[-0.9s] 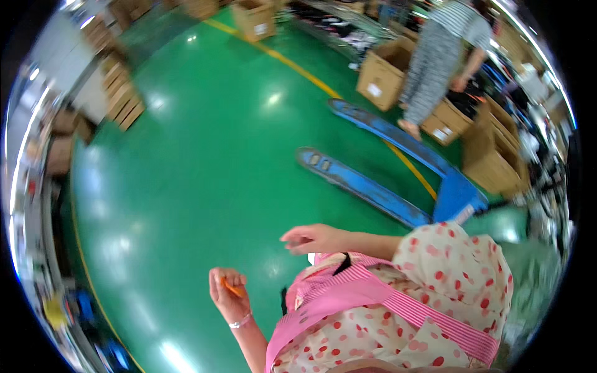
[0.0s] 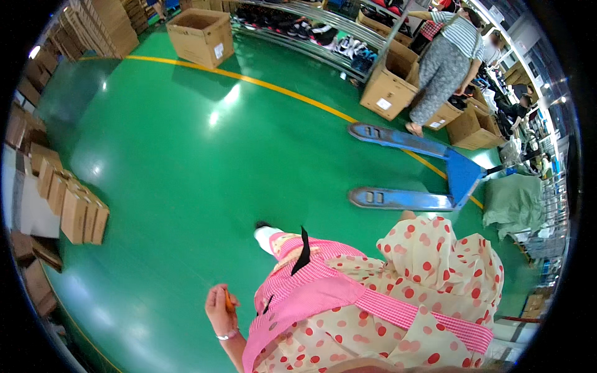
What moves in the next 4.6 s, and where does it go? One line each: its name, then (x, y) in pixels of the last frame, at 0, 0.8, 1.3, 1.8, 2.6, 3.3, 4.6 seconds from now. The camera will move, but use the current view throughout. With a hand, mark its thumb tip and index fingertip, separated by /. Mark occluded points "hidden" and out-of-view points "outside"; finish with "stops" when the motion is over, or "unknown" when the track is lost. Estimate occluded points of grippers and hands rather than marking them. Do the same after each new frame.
small orange cutter: (229, 301) (79, 173) (57, 133) hidden hidden hidden hidden
left hand: (221, 285)/(226, 283) (65, 177)/(69, 177) (58, 130)/(61, 127) (71, 87)/(72, 87) (82, 65)/(83, 67) (83, 41)/(86, 41) (93, 30)/(94, 31)
right hand: (387, 214)/(390, 215) (220, 193)/(224, 193) (85, 112)/(89, 112) (74, 86)/(76, 87) (98, 57)/(101, 57) (98, 37)/(99, 37) (111, 20)/(112, 19)

